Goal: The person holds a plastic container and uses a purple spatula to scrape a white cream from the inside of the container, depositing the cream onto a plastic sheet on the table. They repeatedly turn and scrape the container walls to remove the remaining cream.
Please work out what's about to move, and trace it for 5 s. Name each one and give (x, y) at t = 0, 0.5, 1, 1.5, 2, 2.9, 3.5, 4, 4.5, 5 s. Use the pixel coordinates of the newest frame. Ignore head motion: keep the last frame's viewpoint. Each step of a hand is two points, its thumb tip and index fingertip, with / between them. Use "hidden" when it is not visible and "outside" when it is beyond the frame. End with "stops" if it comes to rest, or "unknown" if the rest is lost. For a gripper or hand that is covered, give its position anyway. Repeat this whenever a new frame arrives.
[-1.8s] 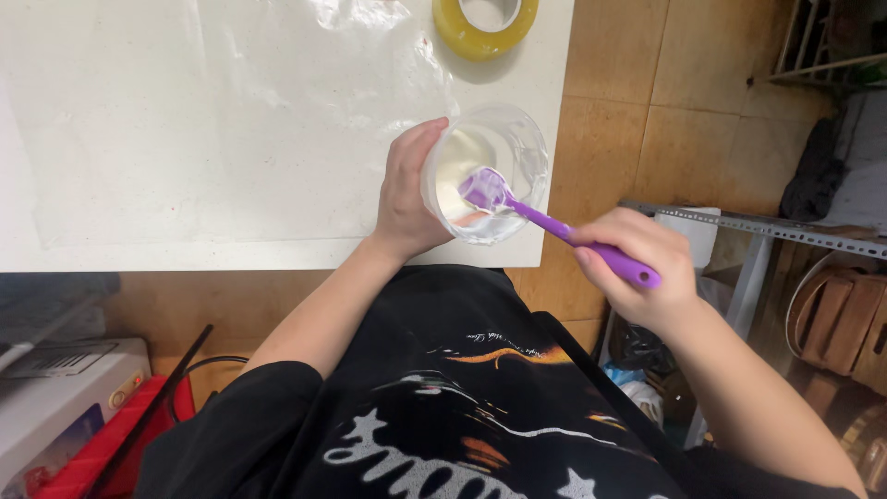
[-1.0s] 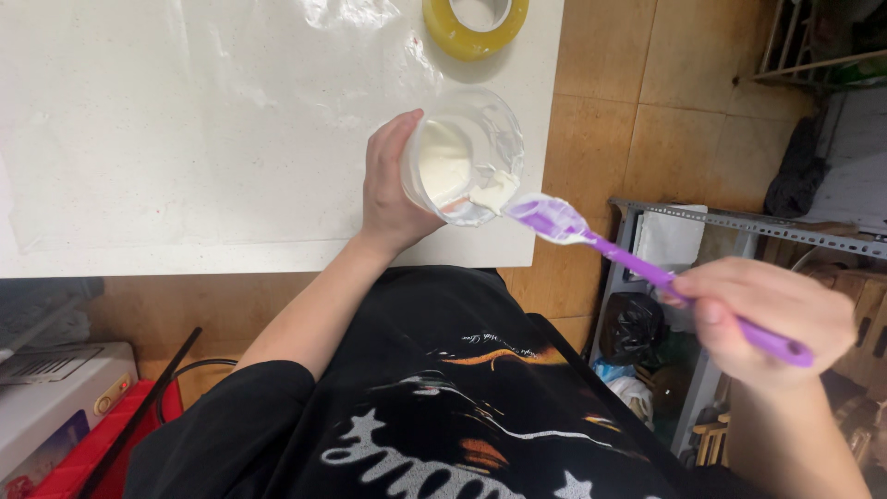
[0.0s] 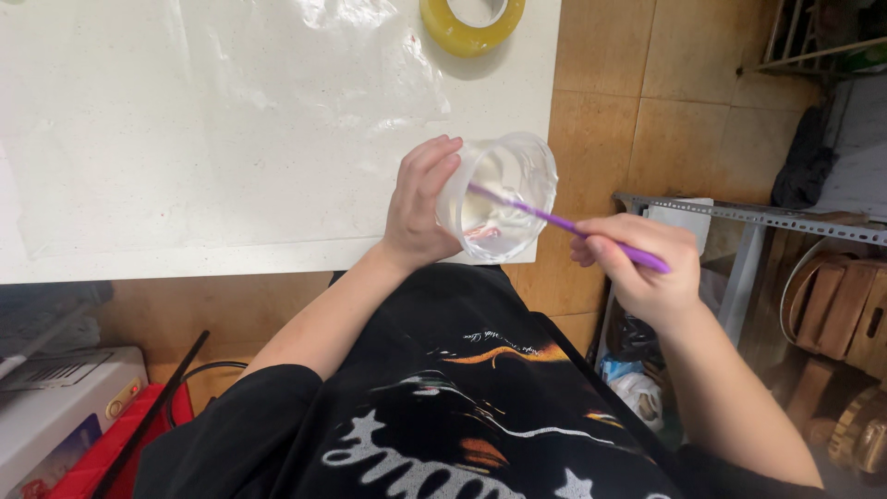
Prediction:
clear plastic container: (498, 197) (502, 200) (508, 199) (507, 200) (510, 194) (509, 199) (481, 193) (507, 196) (515, 203) (515, 228)
purple spatula: (565, 226) (565, 253) (590, 250) (610, 234) (579, 233) (562, 223) (550, 225) (624, 173) (631, 133) (637, 166)
left hand: (499, 221)/(458, 154) (508, 232)/(464, 159) (515, 231)/(474, 155) (509, 233)/(479, 157) (507, 227)/(477, 149) (496, 258)/(484, 160) (422, 171)/(475, 169) (439, 155)/(491, 143) (465, 145)/(523, 180) (486, 159)/(532, 206)
right hand: (603, 235)/(589, 229) (590, 276)/(591, 266) (619, 274)/(618, 264) (626, 254)/(627, 246) (618, 230)/(606, 230) (598, 220)/(579, 219) (590, 224)/(567, 223) (674, 141)/(647, 161) (659, 106)/(649, 112) (633, 191)/(628, 174)

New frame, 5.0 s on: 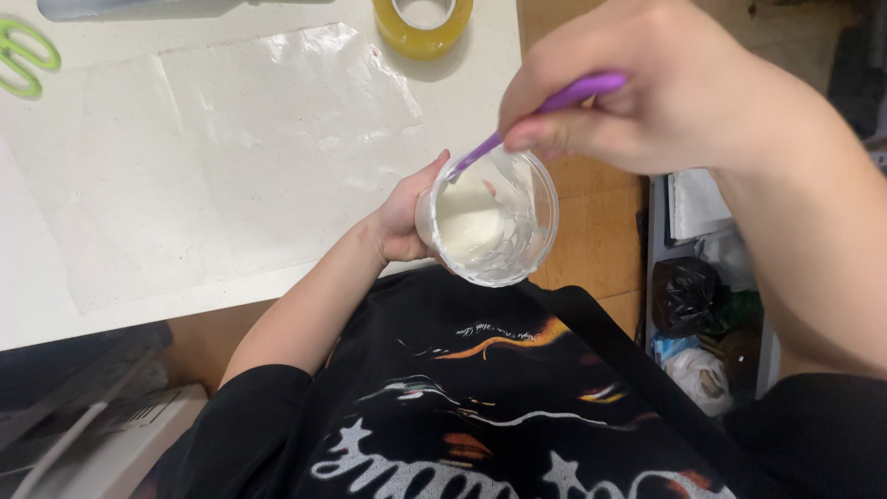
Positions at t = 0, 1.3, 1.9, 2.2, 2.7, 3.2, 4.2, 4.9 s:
clear plastic container: (485, 215) (462, 215) (432, 206) (424, 219) (401, 210) (213, 194) (206, 186) (180, 163)
purple spatula: (520, 122) (500, 152) (508, 244) (495, 222) (441, 220) (319, 167) (328, 207) (235, 197)
left hand: (443, 151)/(499, 190) (414, 153)/(481, 186) (377, 144)/(435, 165) (356, 173)/(407, 154) (323, 200)/(363, 170) (107, 205)/(127, 142) (169, 184)/(152, 111) (109, 130)/(147, 71)
right hand: (522, 149)/(515, 132) (494, 142)/(496, 146) (566, 286)/(539, 273) (520, 251)/(514, 234) (472, 224)/(464, 215) (368, 176)/(345, 161) (371, 228)/(363, 213) (274, 237)/(251, 216)

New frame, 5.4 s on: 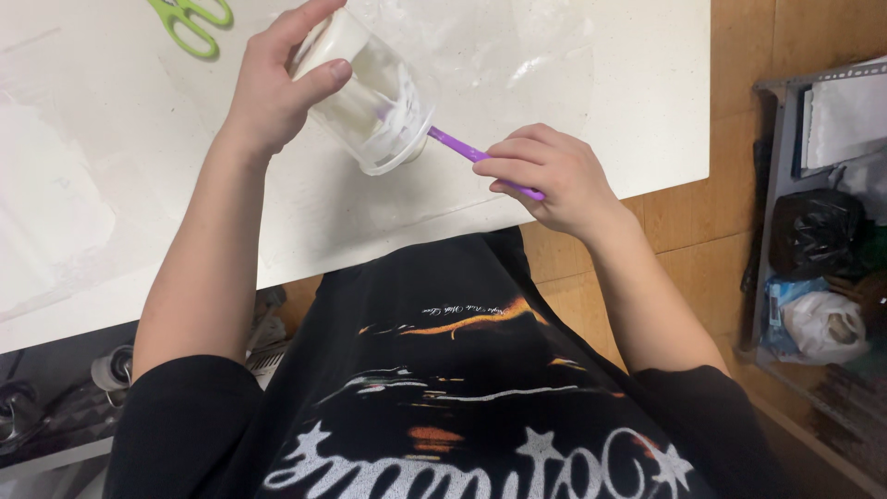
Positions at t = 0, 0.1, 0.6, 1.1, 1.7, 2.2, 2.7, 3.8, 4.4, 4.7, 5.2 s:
clear plastic container: (363, 91) (363, 88) (343, 94) (338, 95) (312, 71) (341, 87) (351, 57) (335, 74) (317, 83) (293, 79) (337, 93)
purple spatula: (453, 144) (450, 144) (476, 143) (430, 157) (449, 165) (472, 105) (461, 101) (515, 119) (423, 156) (475, 164) (432, 120)
left hand: (345, 70)/(341, 2) (343, 65)/outside (306, 67)/(296, 9) (263, 54)/(297, 30) (215, 38)/(288, 24) (266, 26)/(308, 13) outside (273, 38)/outside (217, 64)/(283, 35) (187, 56)/(255, 31) (239, 51)/(300, 34)
right hand: (485, 185)/(475, 166) (479, 185)/(469, 165) (501, 170)/(498, 155) (455, 196)/(446, 175) (485, 211)/(476, 196) (506, 143)/(500, 124) (519, 104)/(502, 98) (574, 128)/(558, 119) (474, 199)/(462, 177) (523, 196)/(514, 177) (486, 139)/(473, 116)

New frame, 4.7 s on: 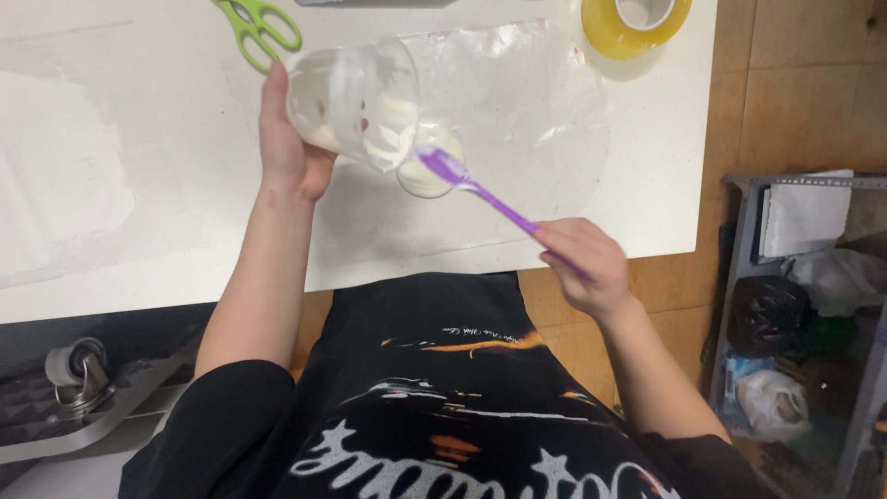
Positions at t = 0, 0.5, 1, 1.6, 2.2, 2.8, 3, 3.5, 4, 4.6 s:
clear plastic container: (353, 101) (389, 122) (399, 129) (421, 120) (381, 96) (349, 155) (349, 164) (359, 164) (357, 168) (341, 143)
purple spatula: (503, 209) (476, 164) (470, 95) (473, 167) (506, 172) (494, 165) (495, 155) (473, 176) (508, 154) (509, 122)
left hand: (269, 62)/(330, 54) (317, 68)/(368, 66) (341, 53)/(397, 79) (360, 57)/(407, 39) (321, 80)/(336, 5) (300, 164)/(288, 125) (297, 178)/(293, 144) (287, 179)/(317, 142) (282, 175)/(304, 134) (256, 140)/(269, 95)
right hand: (540, 246)/(538, 227) (520, 190)/(512, 169) (515, 118)/(505, 94) (515, 181)/(502, 188) (559, 189)/(553, 174) (536, 178)/(535, 171) (543, 171)/(539, 161) (517, 190)/(504, 176) (555, 158)/(543, 155) (568, 122)/(551, 123)

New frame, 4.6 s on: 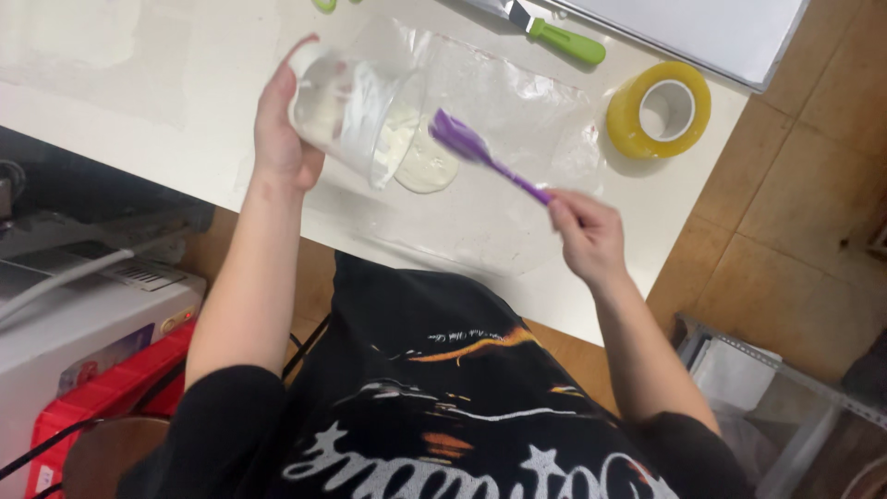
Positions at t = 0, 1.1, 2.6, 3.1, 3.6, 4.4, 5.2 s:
clear plastic container: (356, 111) (439, 99) (382, 138) (421, 114) (407, 98) (382, 118) (386, 117)
purple spatula: (507, 173) (512, 181) (464, 157) (459, 152) (485, 183) (500, 191) (505, 200)
left hand: (281, 65)/(316, 36) (378, 62)/(412, 19) (299, 85)/(358, 61) (345, 65)/(396, 12) (316, 59)/outside (335, 106)/(334, 46) (346, 85)/(343, 44)
right hand: (554, 200)/(541, 194) (542, 203)/(531, 189) (520, 198)/(516, 180) (490, 181)/(486, 164) (516, 217)/(502, 199) (530, 212)/(529, 200) (534, 228)/(533, 215)

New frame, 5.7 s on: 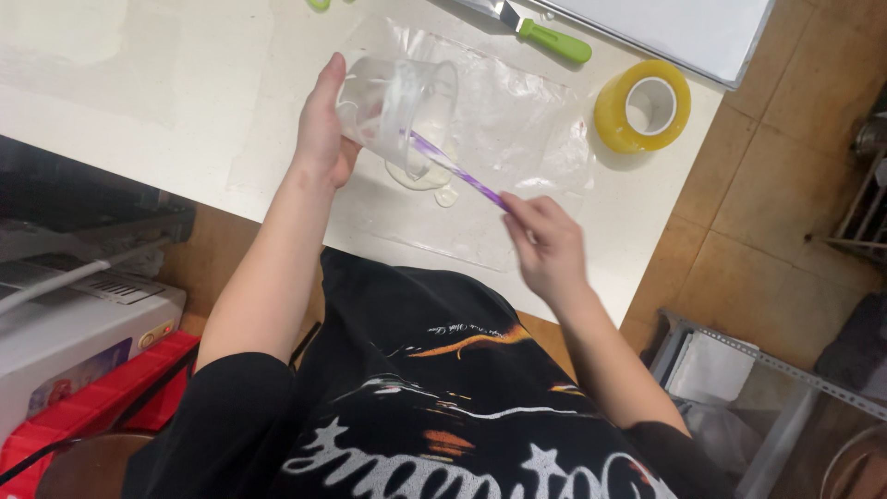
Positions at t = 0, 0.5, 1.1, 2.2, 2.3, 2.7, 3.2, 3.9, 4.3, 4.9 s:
clear plastic container: (396, 111) (353, 98) (407, 121) (405, 112) (417, 107) (413, 136) (434, 150) (436, 110) (438, 93) (458, 109)
purple spatula: (462, 175) (465, 194) (484, 124) (466, 118) (457, 116) (491, 131) (509, 128) (476, 135) (489, 130) (506, 176)
left hand: (327, 58)/(368, 59) (286, 44)/(331, 44) (327, 74)/(390, 56) (322, 85)/(379, 52) (331, 85)/(390, 54) (335, 95)/(394, 66) (362, 92)/(423, 76) (376, 42)/(435, 34) (397, 35)/(424, 26) (451, 60)/(455, 42)
right hand: (506, 220)/(501, 197) (508, 233)/(501, 211) (513, 141)/(512, 144) (502, 131)/(494, 132) (494, 127)/(484, 129) (522, 146)/(516, 136) (541, 155)/(532, 139) (529, 159)/(503, 141) (545, 160)/(528, 145) (540, 204)/(531, 190)

